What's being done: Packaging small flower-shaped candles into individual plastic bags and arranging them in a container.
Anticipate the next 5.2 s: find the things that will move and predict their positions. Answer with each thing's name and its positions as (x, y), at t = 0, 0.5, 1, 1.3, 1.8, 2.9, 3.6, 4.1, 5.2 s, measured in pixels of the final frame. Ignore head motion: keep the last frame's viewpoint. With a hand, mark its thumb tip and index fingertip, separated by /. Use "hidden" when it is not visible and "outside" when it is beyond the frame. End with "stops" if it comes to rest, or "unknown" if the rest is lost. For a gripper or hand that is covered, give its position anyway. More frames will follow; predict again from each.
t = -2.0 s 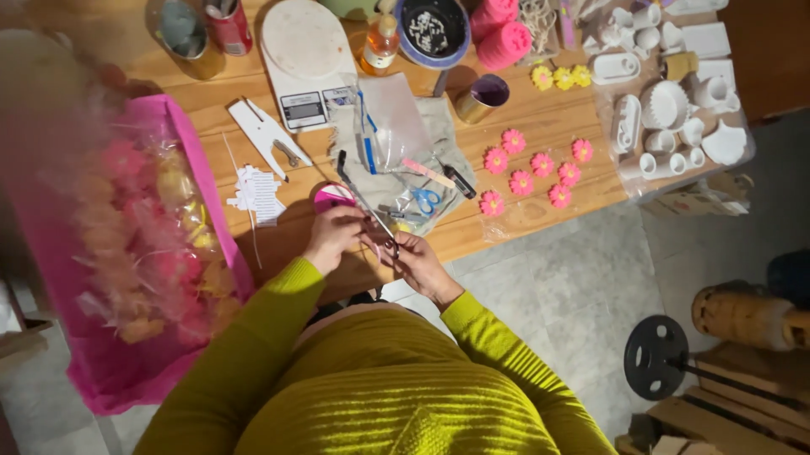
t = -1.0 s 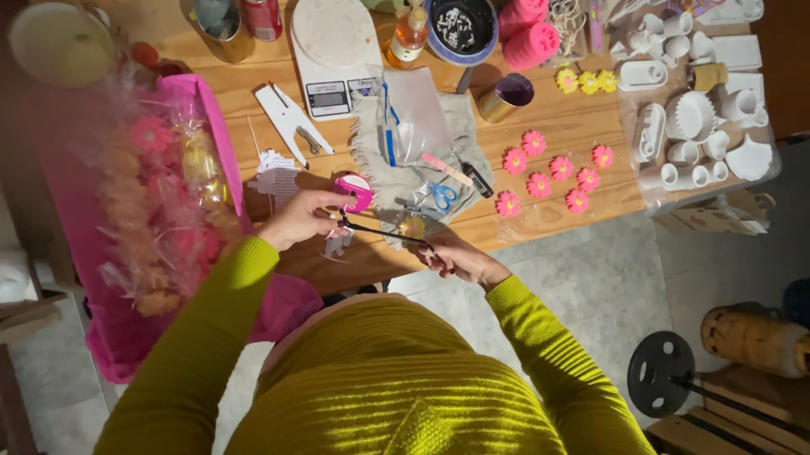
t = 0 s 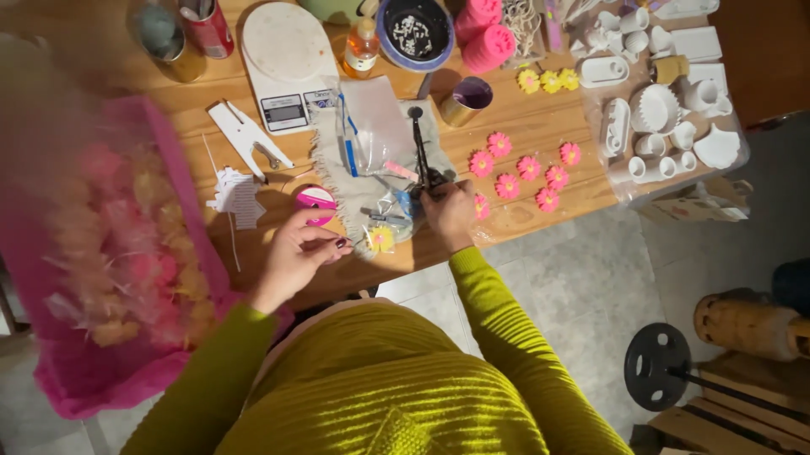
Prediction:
black wick trimmer scissors: (423, 162) (445, 161) stops
yellow flower candle in clear bag: (381, 238) (381, 238) (381, 238) (381, 238) (395, 238) (400, 236) (402, 235) (397, 236) (403, 230)
short piece of pale pink ribbon: (351, 244) (395, 252) (416, 244) (406, 201) (411, 215) (404, 223) (407, 225) (401, 225) (414, 213)
left hand: (335, 243)/(333, 213) (357, 219)/(346, 200) (400, 244)/(402, 243) (398, 201)/(396, 197) (398, 201)/(404, 201) (385, 226)/(386, 220) (385, 233)/(390, 225) (381, 241)/(388, 236) (408, 213)/(408, 205)
right hand: (426, 192)/(439, 190) (412, 263)/(404, 264) (434, 248)/(433, 245) (421, 214)/(424, 208) (425, 225)/(424, 210) (418, 236)/(414, 216) (426, 232)/(433, 216) (413, 228)/(429, 206) (427, 203)/(421, 182)

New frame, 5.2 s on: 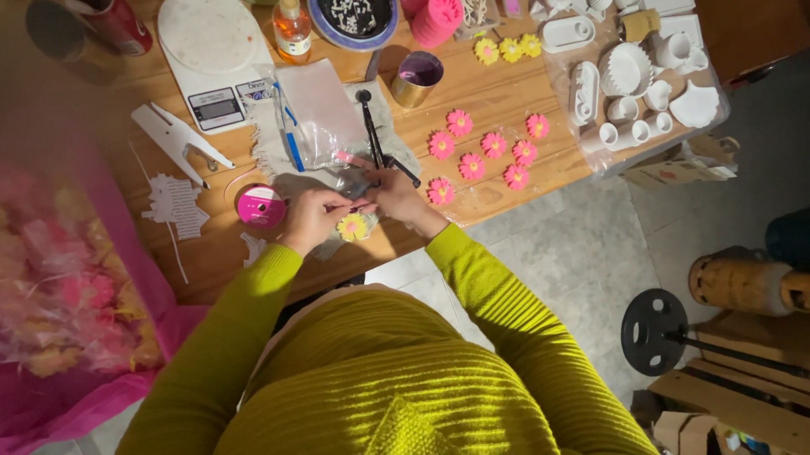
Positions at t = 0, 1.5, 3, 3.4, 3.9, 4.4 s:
short piece of pale pink ribbon: (356, 207) (352, 222) (350, 216) (354, 213) (349, 216) (355, 229)
left hand: (349, 208)/(348, 200) (350, 228)/(346, 212) (347, 220)/(342, 205) (329, 216)/(331, 211) (313, 212)/(320, 208) (347, 226)/(351, 227)
right hand: (366, 196)/(359, 174) (353, 222)/(356, 225) (359, 221)/(359, 222) (380, 214)/(381, 211) (388, 217)/(387, 213) (366, 248)/(363, 243)

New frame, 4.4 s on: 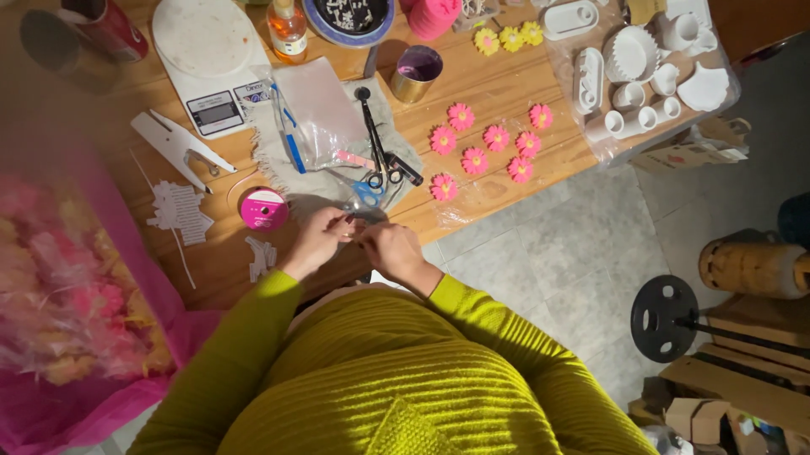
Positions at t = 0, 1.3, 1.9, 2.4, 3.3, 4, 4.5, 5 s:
yellow flower candle in clear bag: (356, 227) (348, 221) (346, 221) (323, 220) (170, 326) (10, 375) hidden hidden
short piece of pale pink ribbon: (356, 224) (347, 207) (346, 205) (317, 207) (147, 315) hidden hidden hidden
left hand: (347, 221)/(351, 221) (333, 211)/(329, 204) (331, 200)/(323, 179) (302, 184)/(304, 182) (138, 346)/(140, 331) outside (159, 290)/(167, 280) (303, 272)/(303, 261)
right hand: (367, 242)/(364, 237) (359, 208)/(361, 210) (365, 208)/(369, 207) (378, 186)/(385, 173) (167, 258)/(162, 260) (60, 368)/(47, 346) (381, 257)/(380, 252) (354, 154)/(347, 128)

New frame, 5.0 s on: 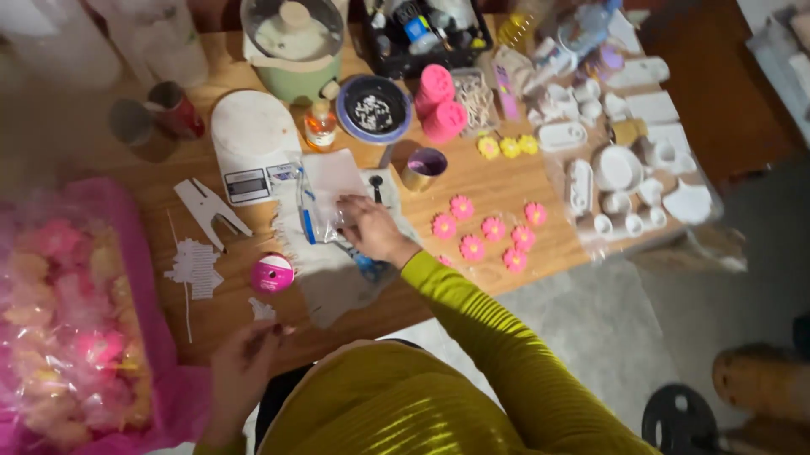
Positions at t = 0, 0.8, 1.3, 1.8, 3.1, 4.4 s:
empty clear plastic bag: (339, 202) (342, 206) (337, 206) (337, 210) (269, 293) (219, 285)
left hand: (272, 337)/(276, 326) (262, 343)/(264, 334) (257, 349)/(259, 338) (257, 347)/(261, 338) (228, 279)/(233, 268) (167, 286)/(172, 268)
right hand: (343, 230)/(339, 208) (349, 214)/(341, 207) (351, 224)/(348, 220) (354, 233)/(346, 223) (312, 281)/(311, 278) (352, 280)/(371, 269)

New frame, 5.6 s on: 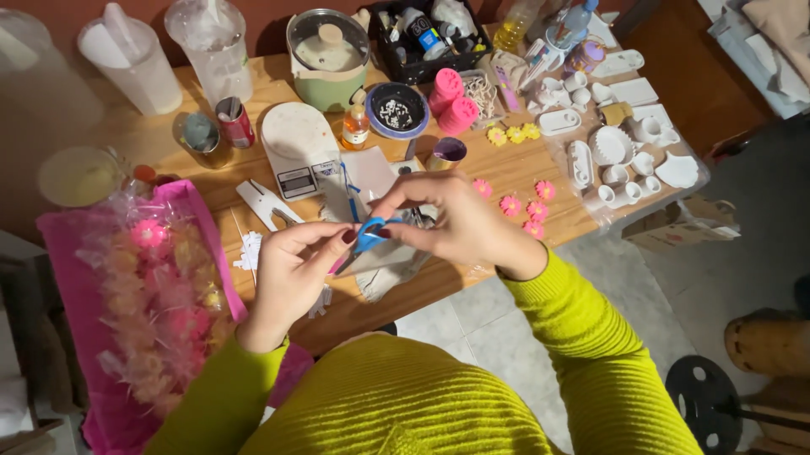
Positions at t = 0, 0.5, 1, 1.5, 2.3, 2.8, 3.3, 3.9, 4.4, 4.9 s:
blue-handled scissors: (364, 239) (373, 228) (363, 224) (356, 232) (381, 245) (389, 226) (424, 217) (408, 236) stops
empty clear plastic bag: (376, 253) (361, 236) (361, 227) (355, 228) (368, 237) (367, 240) (396, 251) (387, 273) (384, 278) (374, 251)
small white paper label: hidden hidden hidden hidden hidden hidden (313, 309) (313, 309) (319, 312) (330, 286)
left hand: (347, 239)/(355, 230) (342, 241)/(358, 235) (329, 239)/(345, 218) (313, 220)/(344, 208) (327, 239)/(350, 215) (363, 269)/(372, 241) (376, 276)/(372, 270) (317, 310)/(306, 304) (315, 312)/(308, 314) (321, 292)/(316, 283)
right hand: (391, 230)/(380, 214) (398, 216)/(388, 199) (386, 206)/(373, 196) (377, 206)/(365, 204) (391, 215)/(381, 209) (398, 200)/(395, 201) (448, 229)/(445, 228) (425, 257)/(430, 245) (414, 269)/(414, 263) (354, 285)/(348, 278)

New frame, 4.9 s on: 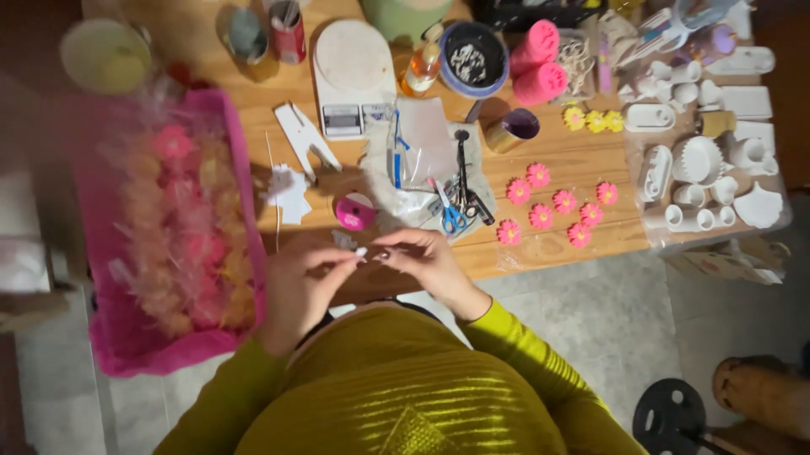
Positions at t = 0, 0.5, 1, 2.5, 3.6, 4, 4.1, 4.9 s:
small white paper label: (362, 253) (349, 287) (346, 316) (336, 426) stops
left hand: (353, 260)/(349, 249) (342, 307)/(317, 286) (333, 353)/(316, 326) (325, 444)/(300, 429) (329, 452)/(301, 435) stops
right hand: (387, 256)/(381, 247) (365, 281)/(358, 283) (356, 308)/(349, 292) (350, 425)/(350, 425) (349, 430)/(352, 432) stops

